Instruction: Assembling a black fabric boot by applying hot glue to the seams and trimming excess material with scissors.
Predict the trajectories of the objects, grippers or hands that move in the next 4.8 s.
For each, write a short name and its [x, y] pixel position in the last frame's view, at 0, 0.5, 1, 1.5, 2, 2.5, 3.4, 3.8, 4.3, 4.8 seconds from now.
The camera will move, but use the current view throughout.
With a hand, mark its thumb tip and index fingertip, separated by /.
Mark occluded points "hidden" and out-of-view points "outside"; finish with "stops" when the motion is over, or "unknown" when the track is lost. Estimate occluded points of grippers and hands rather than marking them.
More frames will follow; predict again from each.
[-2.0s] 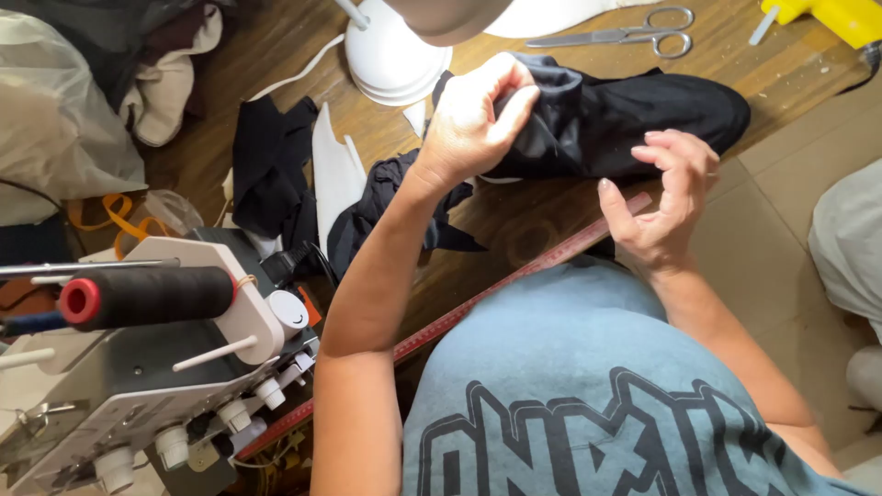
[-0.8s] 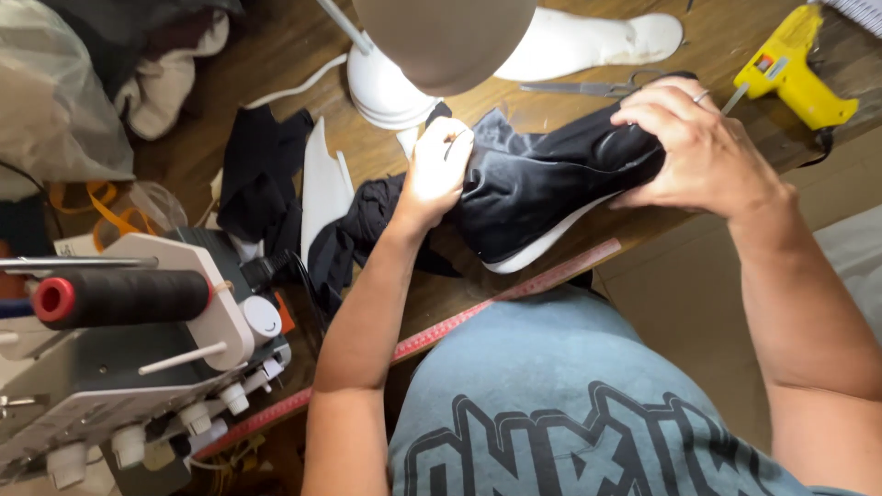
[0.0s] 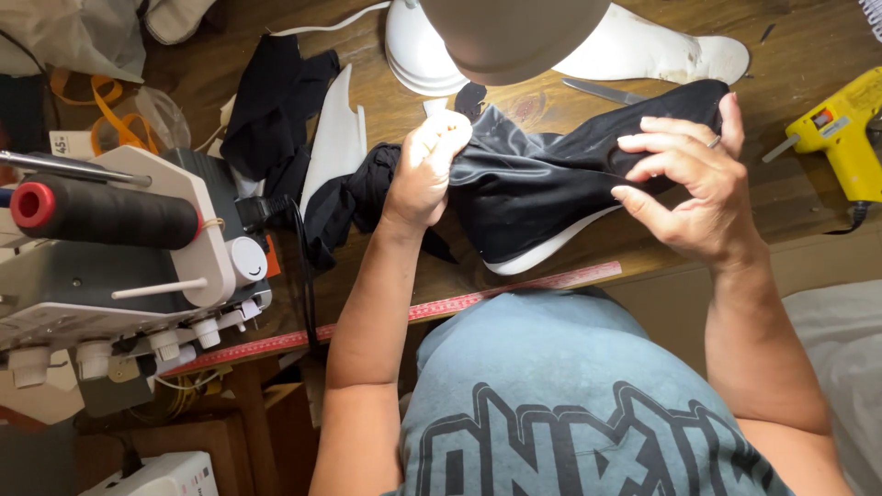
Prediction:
black fabric boot with white sole: [572, 174] [587, 160] [599, 165] [609, 169] [608, 171] [614, 156] [601, 158] [597, 163] [594, 156] [592, 154]
yellow hot glue gun: [843, 135] [843, 135] [843, 135] [843, 135] [843, 135] [843, 135] [843, 124] outside [741, 200] [778, 183]
left hand: [467, 129]/[469, 136] [578, 181]/[566, 166] [564, 165]/[544, 171] [582, 180]/[576, 177] [576, 178]/[560, 180] [613, 189]/[625, 187] [595, 182]/[571, 161] [588, 185]/[573, 165] [582, 185]/[569, 181] [560, 182]/[575, 193]
right hand: [612, 181]/[636, 185] [602, 165]/[628, 162] [626, 169]/[642, 166] [630, 181]/[640, 181] [631, 172]/[646, 174] [639, 146]/[644, 154] [800, 167]/outside [861, 192]/[850, 165] [734, 243]/[703, 194] [722, 230]/[715, 206]

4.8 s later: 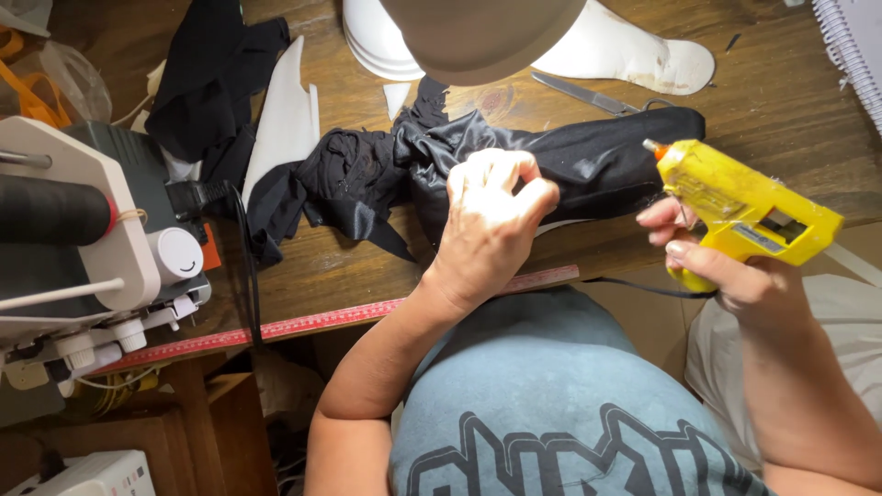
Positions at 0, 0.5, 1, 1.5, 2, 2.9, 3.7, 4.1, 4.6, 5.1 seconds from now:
black fabric boot with white sole: [562, 165] [558, 168] [557, 165] [558, 165] [565, 164] [576, 167] [576, 160] [579, 162] [574, 182] [582, 238]
yellow hot glue gun: [741, 209] [700, 215] [653, 226] [695, 232] [734, 240] [793, 161] [774, 155] stops
left hand: [527, 192]/[542, 206] [538, 200]/[543, 214] [536, 197]/[538, 216] [542, 195]/[534, 218] [544, 189]/[534, 213] [558, 174]/[540, 185] [537, 183]/[556, 180] [572, 184]/[554, 192] [536, 151]/[544, 112] [510, 225]/[501, 218]
right hand: [684, 249]/[679, 225] [653, 245]/[638, 204] [619, 262]/[618, 251] [654, 263]/[660, 255] [690, 261]/[698, 271] [759, 182]/[876, 163] [634, 237]/[656, 136] [618, 190]/[686, 96] [615, 202]/[642, 127] [663, 202]/[654, 169]

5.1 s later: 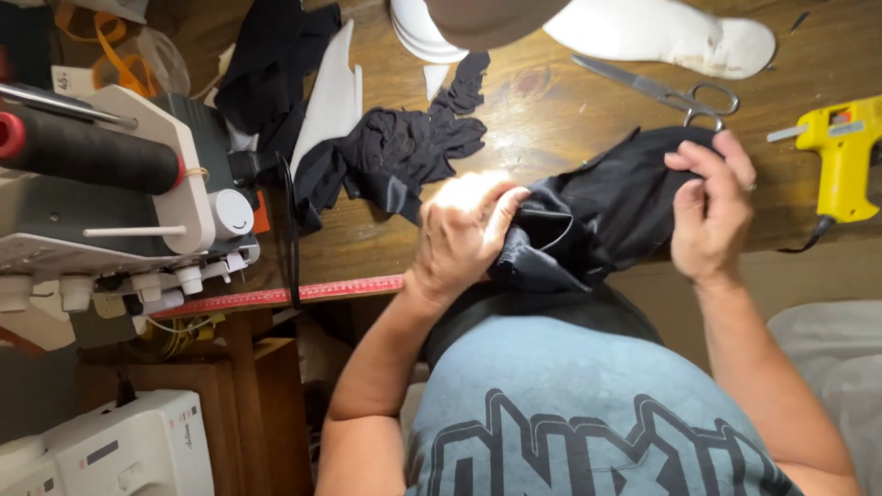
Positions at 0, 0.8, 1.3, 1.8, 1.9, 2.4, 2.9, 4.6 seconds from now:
black fabric boot with white sole: [599, 214] [597, 185] [603, 180] [599, 148] [593, 154] [565, 180] [555, 171] [549, 154]
yellow hot glue gun: [843, 147] [843, 147] [843, 147] [843, 147] [843, 147] [843, 147] [843, 147] [863, 156]
left hand: [524, 195]/[516, 188] [559, 227]/[536, 151] [546, 163]/[525, 159] [549, 75]/[540, 85] [549, 88]/[526, 110] [495, 197]/[510, 180] [488, 192]/[495, 166] [486, 198]/[480, 196]
right hand: [691, 181]/[686, 148] [586, 153]/[592, 163] [650, 197]/[625, 191] [636, 176]/[635, 103] [636, 188]/[617, 110] [554, 215]/[578, 162] [566, 207]/[535, 187] [842, 191]/[853, 217]

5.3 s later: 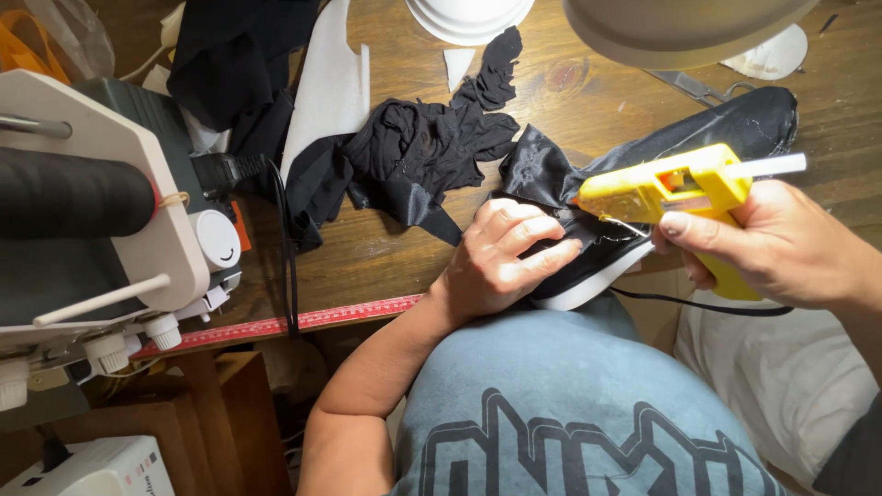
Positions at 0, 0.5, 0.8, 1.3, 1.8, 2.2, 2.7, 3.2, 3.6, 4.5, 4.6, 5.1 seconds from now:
black fabric boot with white sole: [641, 168] [638, 176] [632, 191] [635, 198] [652, 194] [668, 198] [672, 200] [660, 206] [638, 208] stops
yellow hot glue gun: [685, 200] [714, 202] [739, 196] [822, 219] [826, 247] [857, 266] [868, 224] [808, 170] stops
left hand: [560, 245]/[576, 244] [558, 246]/[573, 246] [559, 248]/[573, 248] [565, 213]/[551, 211] [579, 234]/[602, 217] [640, 274]/[638, 201] [658, 294]/[644, 191] [594, 179]/[589, 171] [554, 184]/[572, 182] [516, 204]/[505, 216] [505, 184]/[508, 183] [507, 176]/[505, 149]
right hand: [669, 232]/[670, 252] [693, 228]/[727, 276] [718, 220]/[738, 262] [808, 243]/[764, 224] [840, 283]/[761, 247] outside/[803, 273] [827, 238]/[846, 242] [808, 199]/[873, 180] [643, 200]/[643, 177] [617, 277]/[601, 202] [587, 285]/[570, 205] [652, 268]/[647, 188]

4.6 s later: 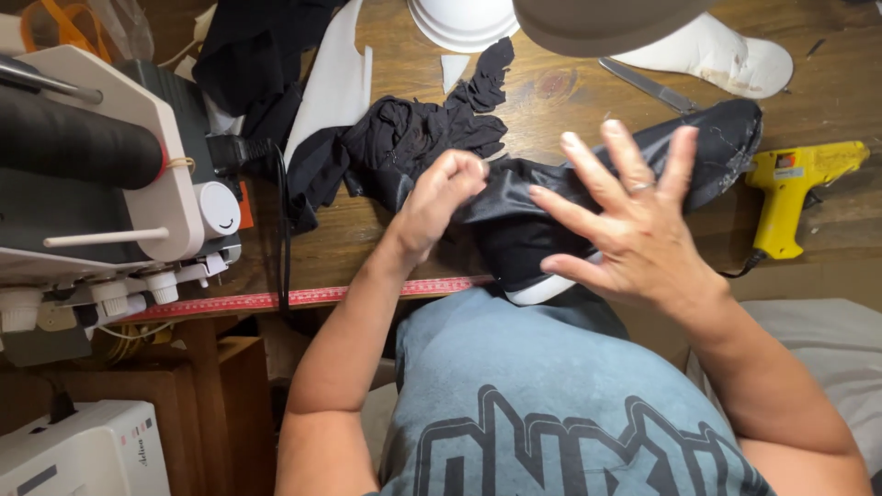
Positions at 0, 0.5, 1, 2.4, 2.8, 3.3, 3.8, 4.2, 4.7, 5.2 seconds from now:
black fabric boot with white sole: [595, 201] [599, 200] [590, 204] [591, 189] [584, 199] [563, 197] [555, 198] stops
metal scissors: [666, 95] [666, 95] [666, 95] [773, 103] [635, 168] [593, 165] [578, 172] [577, 170] [580, 169] [582, 151]
left hand: [478, 172]/[485, 173] [482, 165]/[480, 139] [451, 162]/[451, 136] [506, 196]/[506, 187] [512, 202]/[492, 204] [501, 201]/[508, 193] [499, 201]/[503, 194] [502, 206]/[504, 191] [507, 209]/[507, 194] [502, 203]/[508, 188]
right hand: [543, 266]/[534, 192] [608, 256]/[611, 182] [588, 263]/[618, 198] [825, 190]/[776, 152] [692, 218]/[652, 163] [651, 213]/[602, 149] [628, 216]/[587, 145] [625, 213]/[599, 146] [626, 210]/[607, 150] [639, 203]/[609, 138]

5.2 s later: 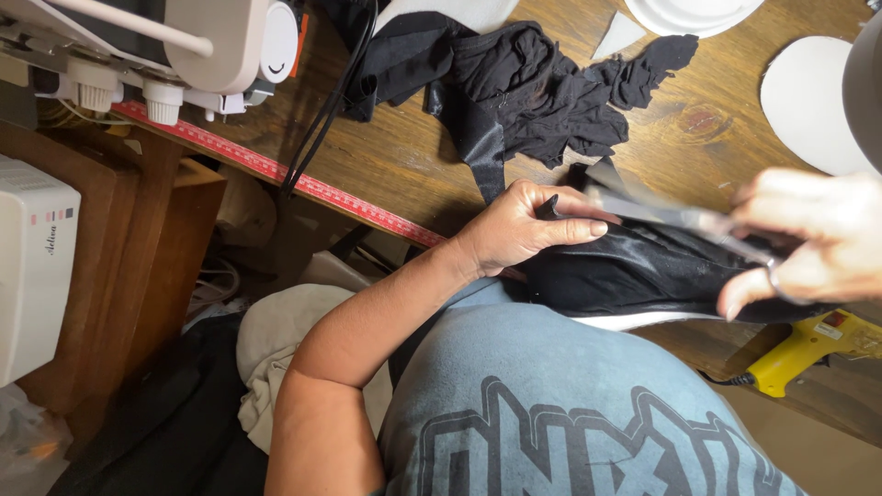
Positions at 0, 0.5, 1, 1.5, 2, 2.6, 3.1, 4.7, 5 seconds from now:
black fabric boot with white sole: [655, 265] [675, 268] [663, 270] [713, 285] [699, 283] [637, 303] [661, 327] [681, 306] [670, 290]
metal scissors: [700, 223] [789, 206] [661, 230] [803, 296] outside [881, 292] outside hidden [835, 291]
left hand: [599, 233]/[613, 221] [570, 199]/[587, 192] [572, 197]/[587, 198] [549, 215]/[516, 230] [599, 324]/[546, 233] [557, 251]/[583, 230] [561, 229]/[585, 223] [630, 388]/[619, 378] [620, 370]/[614, 366]
right hand: [724, 310]/[738, 230] [774, 303]/[802, 224] [661, 318]/[703, 231] unknown

